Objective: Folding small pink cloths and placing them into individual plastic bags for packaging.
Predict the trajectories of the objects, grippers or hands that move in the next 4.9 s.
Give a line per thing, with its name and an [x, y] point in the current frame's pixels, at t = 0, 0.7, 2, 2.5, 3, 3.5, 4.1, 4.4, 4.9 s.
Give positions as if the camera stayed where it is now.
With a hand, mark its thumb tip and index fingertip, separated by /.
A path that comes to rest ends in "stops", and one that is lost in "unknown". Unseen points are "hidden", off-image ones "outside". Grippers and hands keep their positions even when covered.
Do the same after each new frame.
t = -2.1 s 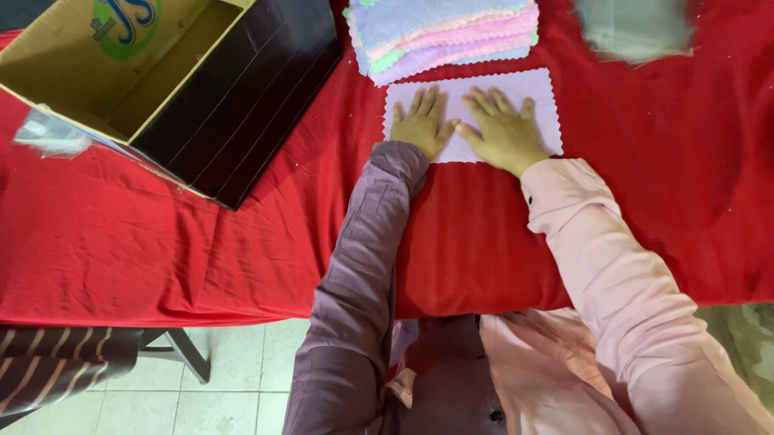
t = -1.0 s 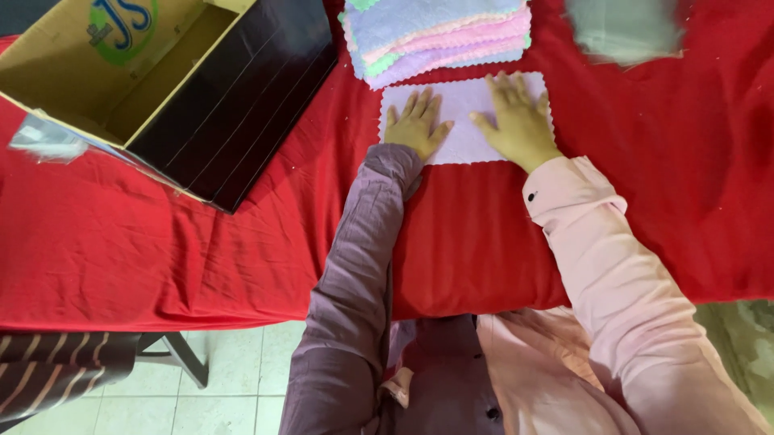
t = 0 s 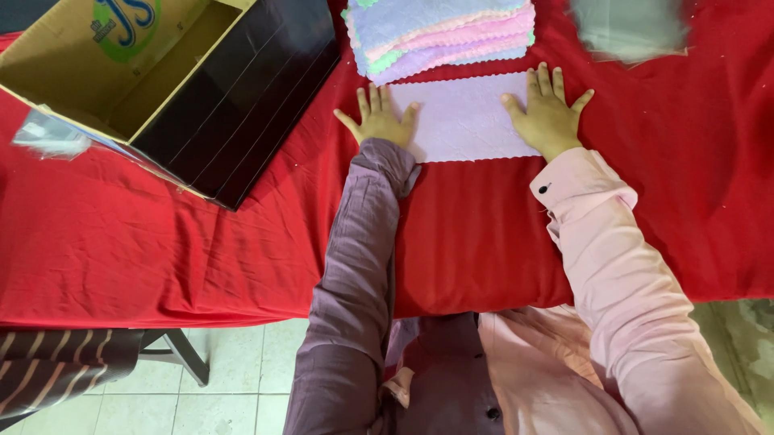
pink and lavender cloth: [467, 117] [467, 118] [485, 117] stops
left hand: [417, 100]/[382, 83] [386, 108]/[380, 107] [437, 106]/[433, 86] [418, 95]/[415, 82] [433, 104]/[438, 83] [431, 105]/[428, 94] [437, 99]/[432, 86] [440, 121]/[436, 95] [451, 119]/[438, 94]
right hand: [507, 93]/[532, 69] [506, 82]/[521, 53] [465, 124]/[461, 98] [463, 130]/[453, 115] [461, 119]/[461, 90] [452, 132]/[446, 116] [472, 117]/[470, 103] [468, 131]/[469, 98] [478, 134]/[469, 101]

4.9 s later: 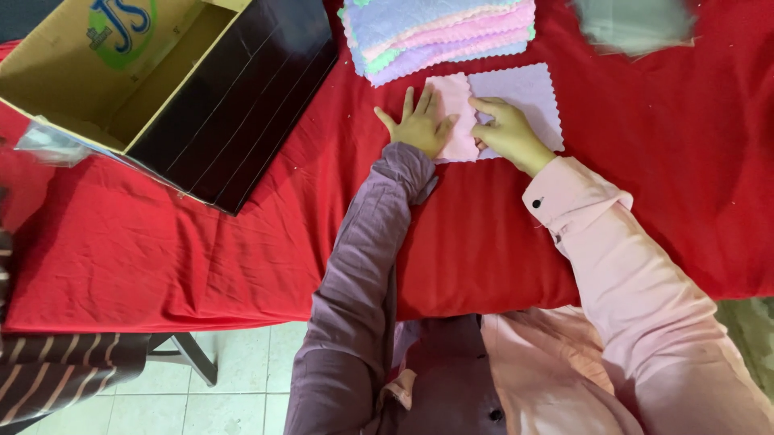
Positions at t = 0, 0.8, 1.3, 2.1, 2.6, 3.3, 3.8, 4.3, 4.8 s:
left hand: [451, 117]/[438, 92] [465, 108]/[445, 84] [461, 116]/[440, 89] [464, 111]/[442, 77] [464, 123]/[453, 94] [464, 147]/[458, 92] [454, 120]/[440, 86] [465, 114]/[461, 80] [461, 112]/[446, 89]
right hand: [480, 132]/[470, 98] [482, 133]/[478, 99] [469, 131]/[472, 93] [463, 132]/[475, 90] [468, 131]/[474, 95] [437, 139]/[437, 95] [450, 137]/[458, 110] [445, 144]/[472, 98] [448, 143]/[473, 102]

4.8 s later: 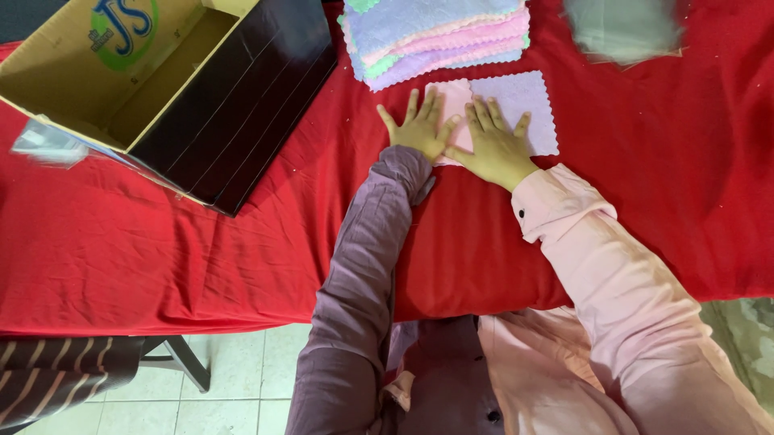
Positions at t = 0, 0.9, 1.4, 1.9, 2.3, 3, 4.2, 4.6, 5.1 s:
pink and lavender cloth: [487, 118] [487, 118] [488, 118] [489, 118] [488, 118] [487, 120] [458, 119] stops
left hand: [458, 118]/[443, 95] [431, 116]/[413, 92] [462, 125]/[459, 102] [462, 124]/[461, 102] [461, 124]/[460, 101] [457, 133]/[460, 106] [441, 100]/[445, 93] [430, 95]/[430, 93] [436, 101]/[436, 94]
right hand: [445, 147]/[470, 108] [468, 136]/[470, 108] [468, 130]/[474, 103] [504, 104]/[516, 80] [562, 97]/[580, 67] [534, 129]/[554, 139] [453, 155]/[451, 151] [448, 157]/[446, 151] [447, 164]/[445, 161]

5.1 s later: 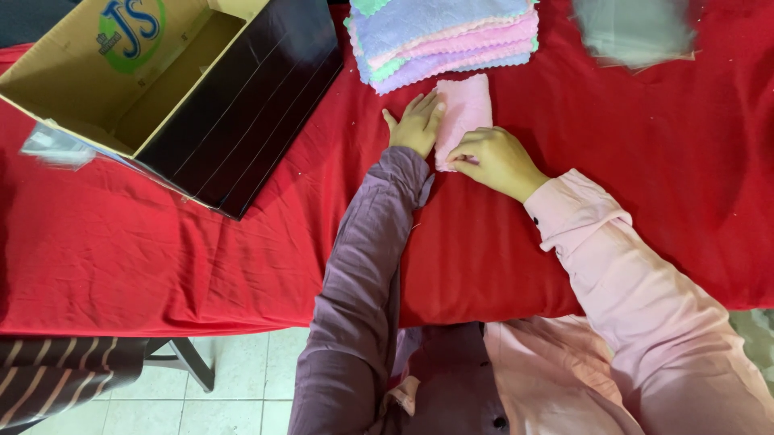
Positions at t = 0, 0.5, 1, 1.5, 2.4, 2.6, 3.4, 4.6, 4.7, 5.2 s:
pink and lavender cloth: [464, 122] [465, 122] [463, 120] [464, 124] [469, 144] [468, 128] [466, 120] stops
left hand: [443, 104]/[443, 97] [461, 124]/[469, 86] [488, 163]/[471, 107] [499, 163]/[472, 108] [430, 94]/[439, 84] [445, 115]/[431, 78] [461, 130]/[437, 102] [454, 150]/[452, 114] [450, 148]/[452, 125] [428, 154]/[434, 135]
right hand: [454, 167]/[451, 164] [465, 134]/[463, 132] [479, 147]/[475, 145] [487, 122]/[477, 101] [491, 136]/[488, 125] [495, 112]/[500, 93] [484, 123]/[489, 98] [488, 148]/[486, 121] [497, 147]/[497, 127] [515, 136]/[511, 130]

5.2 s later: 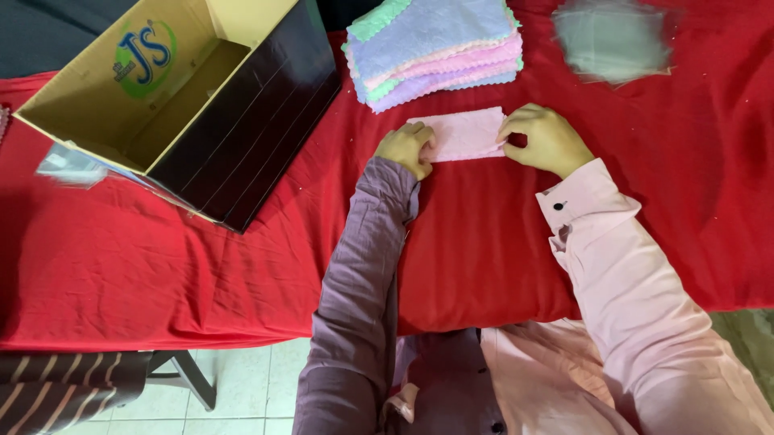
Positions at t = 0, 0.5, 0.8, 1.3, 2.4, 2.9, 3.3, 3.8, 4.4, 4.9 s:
left hand: [424, 167]/[430, 149] [425, 159]/[427, 149] [423, 153]/[422, 147] [457, 143]/[462, 113] [418, 137]/[394, 122] [432, 143]/[412, 142] [429, 141]/[407, 112] [434, 133]/[411, 108] [431, 135]/[412, 112] [426, 142]/[425, 124]
right hand: [506, 148]/[502, 143] [511, 149]/[506, 143] [511, 145]/[508, 140] [464, 137]/[466, 102] [508, 128]/[520, 105] [445, 171]/[445, 137] [454, 167]/[446, 130] [444, 167]/[455, 114] [432, 170]/[457, 113] [431, 164]/[443, 124]

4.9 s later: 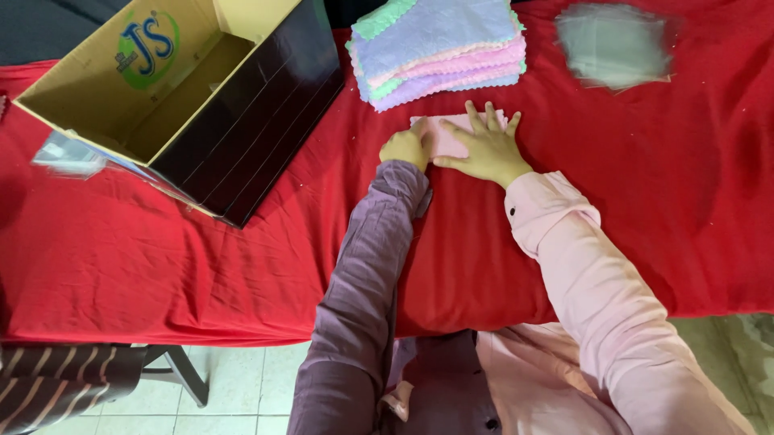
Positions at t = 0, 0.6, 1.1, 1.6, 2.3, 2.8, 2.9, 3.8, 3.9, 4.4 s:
pink and lavender cloth: [460, 137] [459, 136] [459, 135] [459, 136] [460, 136] [461, 134] [461, 133] [466, 133] [469, 132] [485, 129]
left hand: [428, 141]/[427, 124] [424, 131]/[419, 108] [455, 148]/[448, 121] [403, 133]/[391, 111] [430, 138]/[416, 137] [430, 134]/[419, 135] [431, 134]/[419, 137] [443, 131]/[430, 125] [459, 136]/[442, 110] [464, 156]/[477, 111]
right hand: [432, 163]/[445, 124] [496, 108]/[511, 78] [446, 132]/[455, 115] [507, 115]/[521, 91] [444, 152]/[455, 121] [452, 147]/[458, 146] [444, 145]/[455, 110] [485, 93]/[462, 106] [488, 90]/[471, 101] [487, 120]/[495, 97]

